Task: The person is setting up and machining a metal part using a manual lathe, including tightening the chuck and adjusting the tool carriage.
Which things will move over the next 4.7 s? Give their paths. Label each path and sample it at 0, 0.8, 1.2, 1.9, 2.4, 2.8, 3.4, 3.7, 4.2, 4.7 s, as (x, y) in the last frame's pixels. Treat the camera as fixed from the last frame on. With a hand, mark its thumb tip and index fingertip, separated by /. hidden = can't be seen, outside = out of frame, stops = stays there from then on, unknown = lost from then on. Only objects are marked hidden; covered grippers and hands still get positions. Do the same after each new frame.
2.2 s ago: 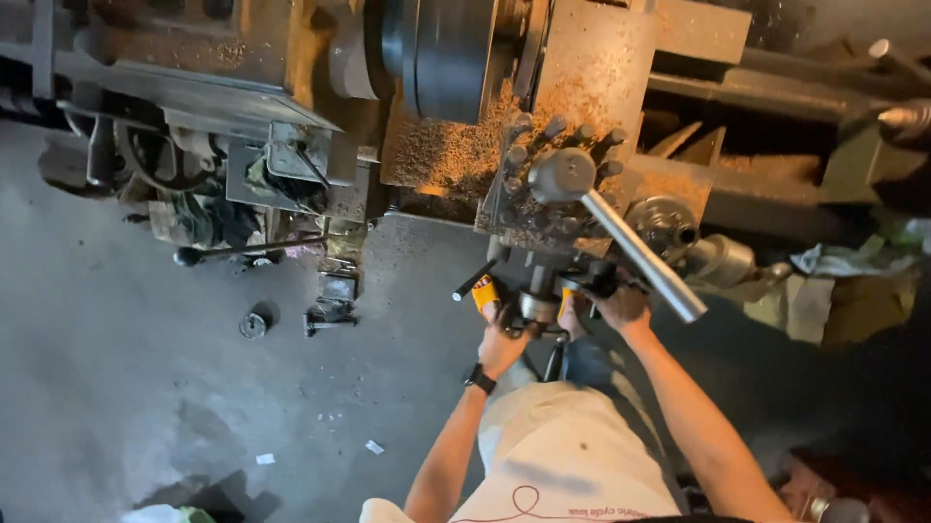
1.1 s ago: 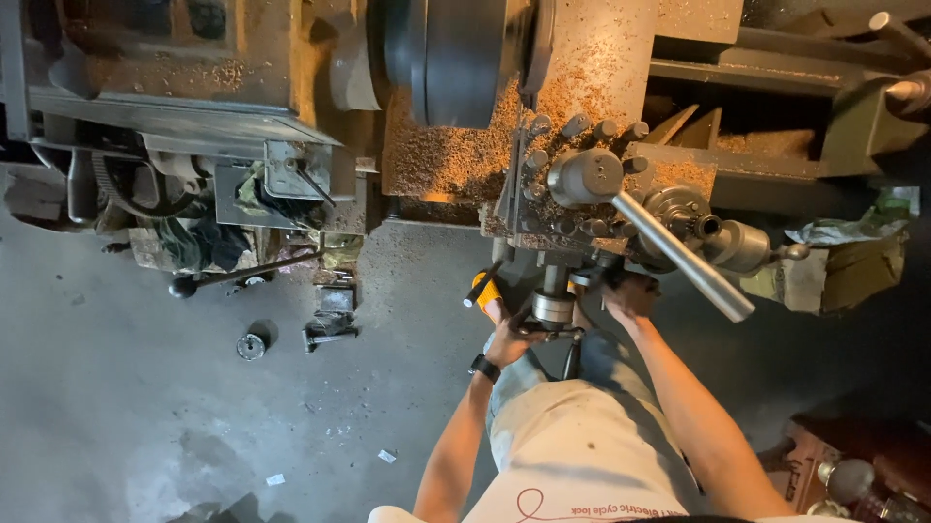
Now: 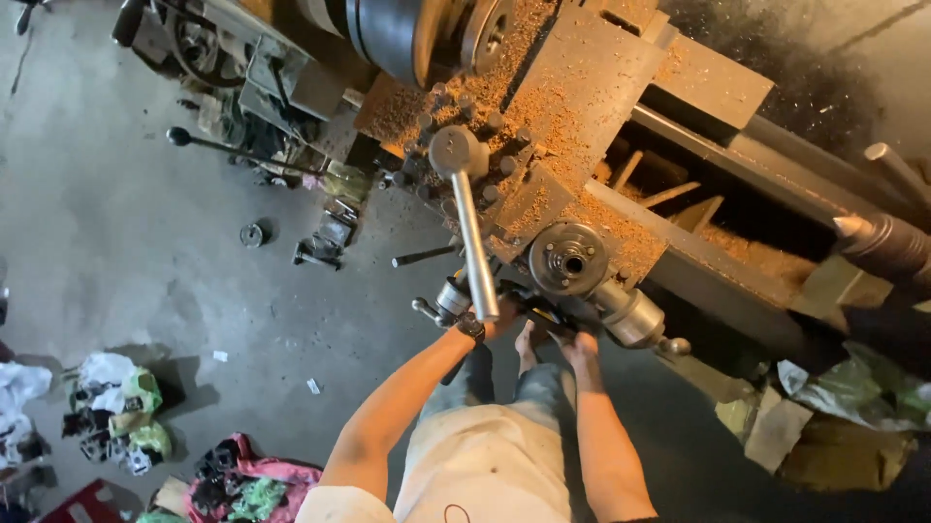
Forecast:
left hand: (522, 313)/(518, 306) (557, 327)/(552, 318) (522, 319)/(509, 317) (551, 334)/(558, 326) (466, 336)/(434, 306) (460, 326)/(438, 321) (562, 327)/(537, 325) (533, 299)/(529, 312) (516, 285)/(504, 288) (534, 298)/(517, 295)
right hand: (570, 330)/(566, 311) (579, 321)/(570, 323) (574, 312)/(569, 310) (580, 300)/(571, 306) (578, 282)/(569, 291) (573, 338)/(567, 335) (556, 329)/(561, 332) (550, 334)/(554, 327) (556, 329)/(563, 324) (548, 331)/(557, 327)

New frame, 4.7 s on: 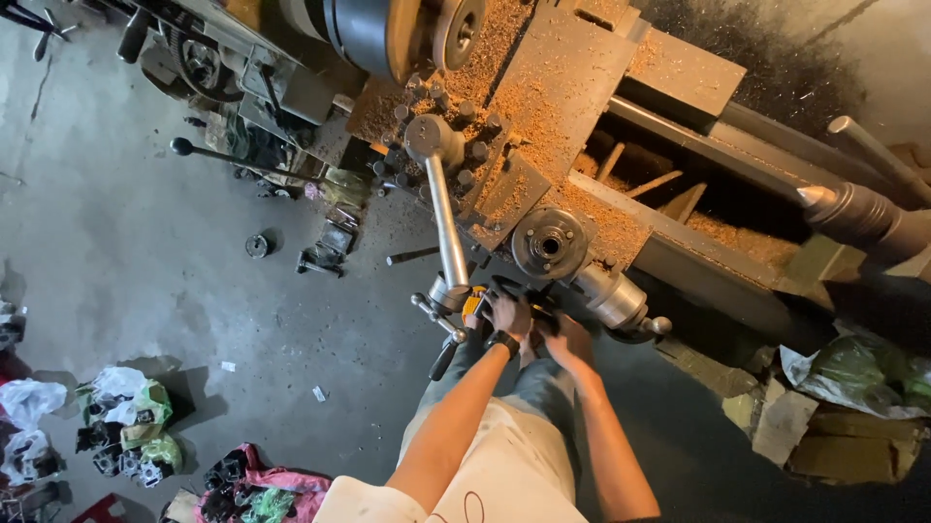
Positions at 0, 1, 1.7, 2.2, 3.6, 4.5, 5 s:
left hand: (525, 292)/(509, 290) (481, 335)/(480, 305) (456, 323)/(425, 304) (449, 316)/(423, 284) (542, 321)/(538, 315) (547, 323)/(536, 318) (505, 309)/(496, 311)
right hand: (539, 323)/(548, 320) (517, 312)/(543, 322) (491, 303)/(495, 306) (546, 306)/(559, 310) (560, 324)/(555, 320) (568, 318)/(560, 325) (570, 322)/(583, 328)

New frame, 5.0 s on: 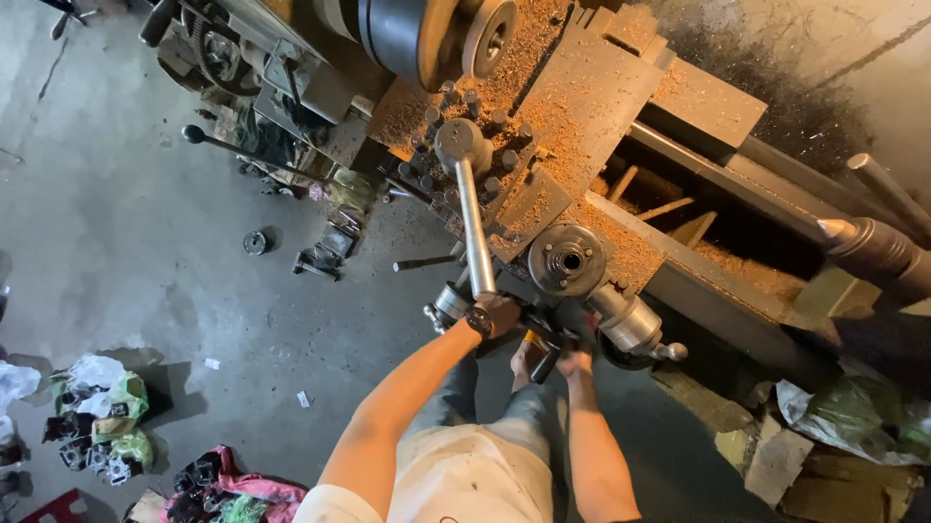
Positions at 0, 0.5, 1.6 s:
left hand: (515, 319)/(506, 320) (558, 337)/(551, 324) (282, 122)/(262, 105)
right hand: (580, 338)/(592, 344) (568, 366)/(570, 373) (522, 332)/(516, 345)

